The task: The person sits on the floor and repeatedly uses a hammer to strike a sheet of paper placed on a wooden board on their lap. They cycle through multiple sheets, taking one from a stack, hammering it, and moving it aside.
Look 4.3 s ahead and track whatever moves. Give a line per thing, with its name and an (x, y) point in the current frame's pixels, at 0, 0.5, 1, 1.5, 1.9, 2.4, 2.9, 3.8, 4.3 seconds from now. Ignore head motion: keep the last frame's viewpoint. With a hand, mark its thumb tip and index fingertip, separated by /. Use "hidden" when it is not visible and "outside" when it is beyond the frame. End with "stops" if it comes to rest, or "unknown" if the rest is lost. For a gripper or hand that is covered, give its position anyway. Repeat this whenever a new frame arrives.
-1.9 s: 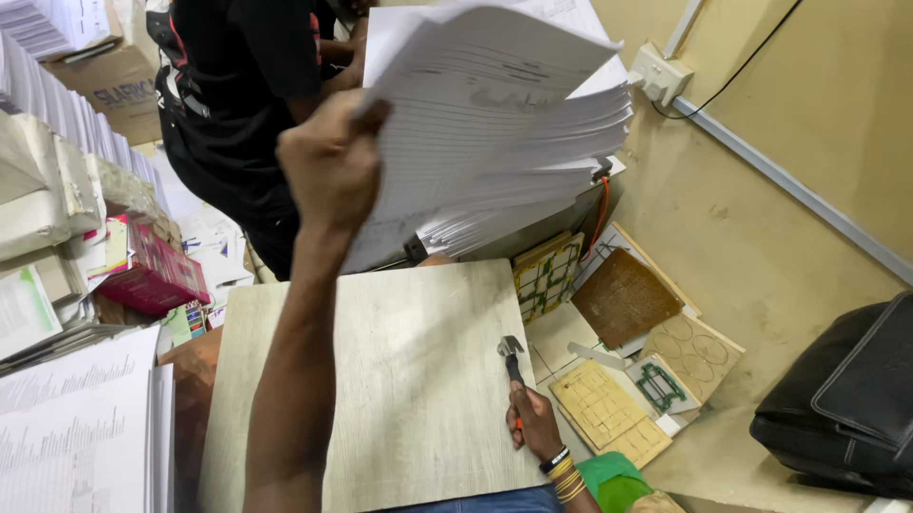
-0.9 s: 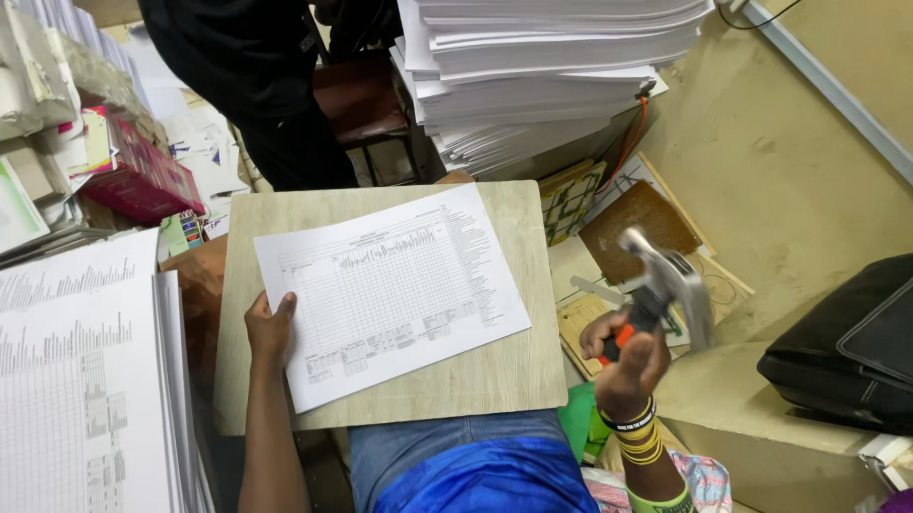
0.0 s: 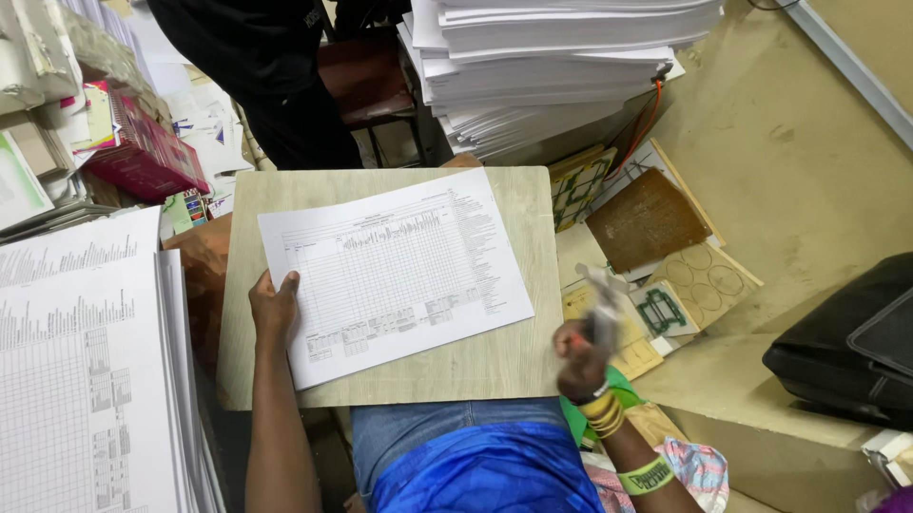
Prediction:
claw hammer with orange and black handle: (593, 322) (538, 306) (540, 263) (545, 246) (569, 211) (575, 160) (561, 198) (554, 190) (577, 251)
right hand: (584, 339)/(567, 346) (545, 322)/(544, 350) (551, 268)/(540, 297) (558, 266)/(537, 291) (592, 228)/(555, 256) (587, 181)/(556, 209) (562, 215)/(536, 222) (579, 204)/(554, 234) (587, 270)/(566, 298)

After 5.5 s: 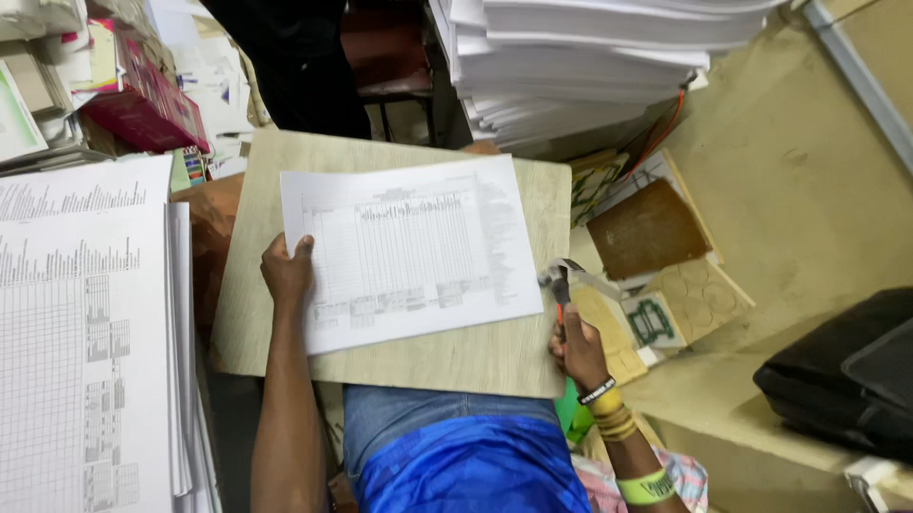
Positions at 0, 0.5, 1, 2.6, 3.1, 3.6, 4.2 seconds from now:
claw hammer with orange and black handle: (561, 301) (555, 262) (529, 207) (568, 269) (554, 275) stops
printed white form sheets: (409, 252) (415, 257) (416, 254) (57, 378) stops
right hand: (576, 315)/(558, 343) (564, 272)/(549, 302) (529, 214)/(522, 251) (574, 275)/(560, 298) (553, 293)/(545, 318) (556, 299)/(549, 323) (552, 295)/(544, 315)

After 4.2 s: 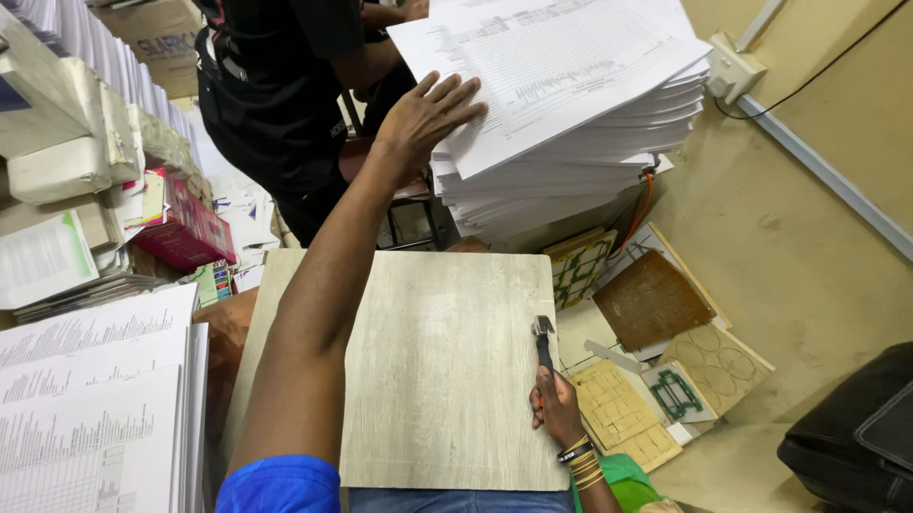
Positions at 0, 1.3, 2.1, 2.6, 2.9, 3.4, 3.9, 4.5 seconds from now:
claw hammer with orange and black handle: (544, 356) (551, 405) (578, 416) (603, 458) (602, 438) (602, 372) (595, 363) (589, 334)
printed white form sheets: (556, 60) (410, 367) (406, 375) (409, 375) (411, 360) (408, 344) (399, 338) (399, 361)
light wooden board: (399, 366) (399, 366) (399, 366) (403, 372) (403, 360) (396, 341) stops
left hand: (428, 138)/(497, 105) (319, 390)/(317, 374) (310, 380)/(316, 377) (311, 380)/(318, 389) (311, 376)/(315, 367) (309, 360)/(306, 348) (311, 355)/(307, 343) (300, 369)/(298, 355)
right hand: (543, 378)/(538, 399) (566, 422)/(552, 442) (592, 427)/(586, 451) (571, 471)/(577, 479) (569, 464)/(586, 476) (605, 396)/(594, 411) (607, 395)/(576, 404) (580, 358)/(563, 355)

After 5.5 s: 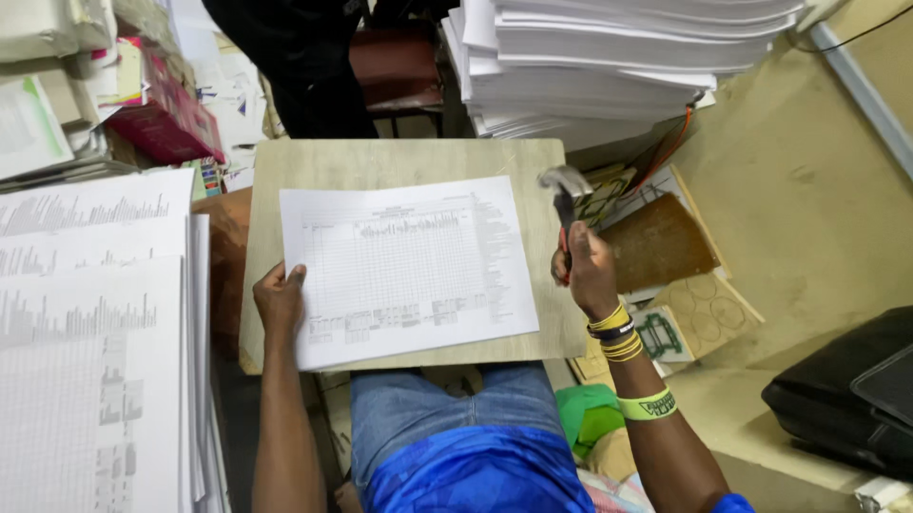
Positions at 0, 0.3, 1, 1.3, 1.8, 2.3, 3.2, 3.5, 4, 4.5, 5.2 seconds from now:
claw hammer with orange and black handle: (566, 217) (538, 199) (585, 194) (565, 176) (637, 178) (591, 277) (551, 332) (651, 272) (538, 268) (523, 219) (538, 262)
right hand: (587, 237)/(569, 267) (563, 213)/(543, 236) (572, 214)/(546, 239) (581, 198)/(558, 225) (646, 218)/(605, 232) (577, 294)/(558, 307) (568, 349)/(553, 380) (633, 303)/(594, 306) (557, 280)/(546, 313) (529, 224)/(531, 262) (563, 287)/(551, 310)

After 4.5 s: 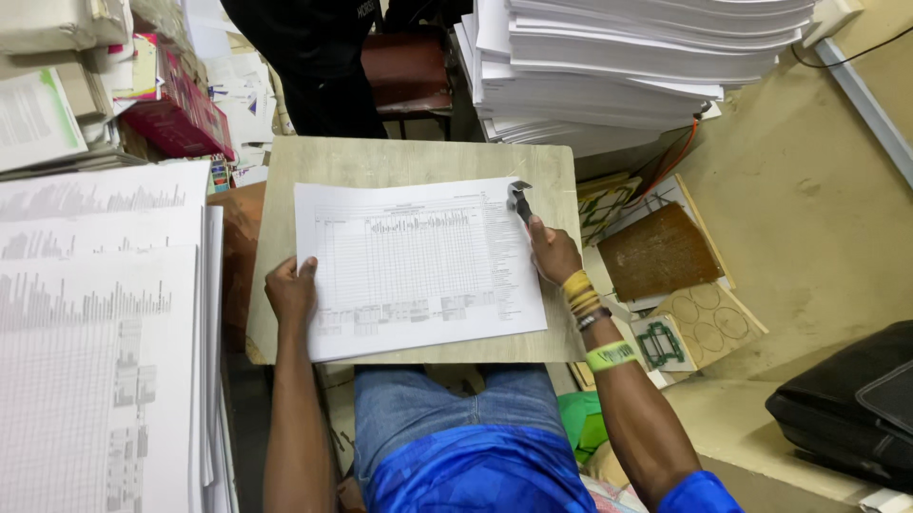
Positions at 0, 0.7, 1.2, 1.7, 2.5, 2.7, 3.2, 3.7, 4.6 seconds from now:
claw hammer with orange and black handle: (525, 215) (539, 258) (571, 338) (592, 329) (580, 324) (592, 321) (622, 341) (629, 332) (638, 352)
printed white form sheets: (419, 266) (412, 263) (416, 279) (275, 250) (149, 321) (117, 339) stops
left hand: (308, 262)/(302, 256) (307, 263)/(303, 260) (314, 259)/(313, 256) (150, 323)/(149, 332) unknown
right hand: (531, 220)/(532, 259) (563, 283)/(551, 306) (587, 349)/(572, 381) (598, 343)/(581, 367) (590, 340)/(570, 363) (601, 338)/(579, 362) (627, 360)/(603, 382) (631, 355)/(606, 375) (639, 371)/(614, 391)

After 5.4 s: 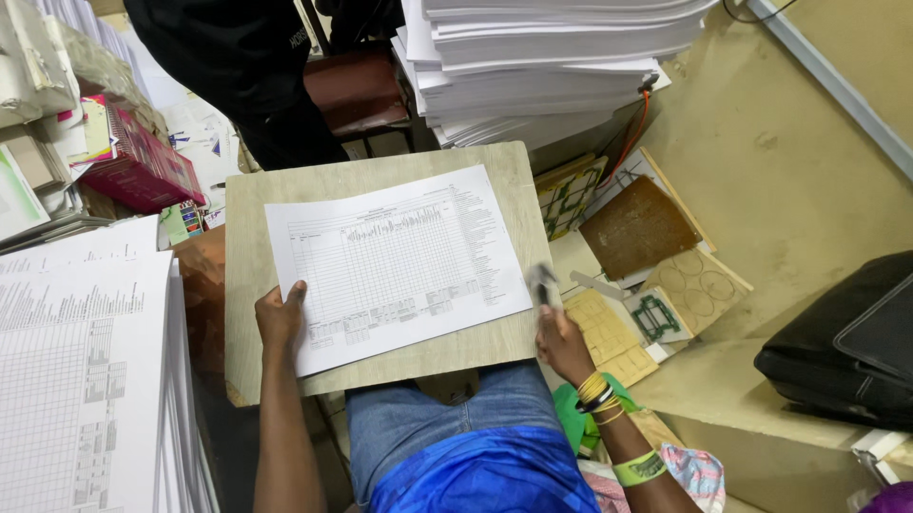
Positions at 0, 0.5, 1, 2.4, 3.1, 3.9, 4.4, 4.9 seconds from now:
claw hammer with orange and black handle: (545, 299) (557, 291) (597, 283) (571, 233) (537, 197) (490, 211) (504, 176) (506, 191)
printed white form sheets: (397, 268) (399, 271) (388, 280) (378, 273) (374, 281) (374, 284) (383, 265) (382, 263)
left hand: (301, 287)/(303, 306) (303, 293)/(308, 306) (289, 297)/(294, 312) (284, 294)/(284, 314) (288, 294)/(290, 311) stops
right hand: (554, 320)/(552, 337) (572, 310)/(554, 334) (606, 310)/(576, 325) (558, 254)/(534, 268) (561, 216)/(539, 243) (506, 200)/(503, 238) (515, 190)/(506, 220) (514, 199)/(505, 230)

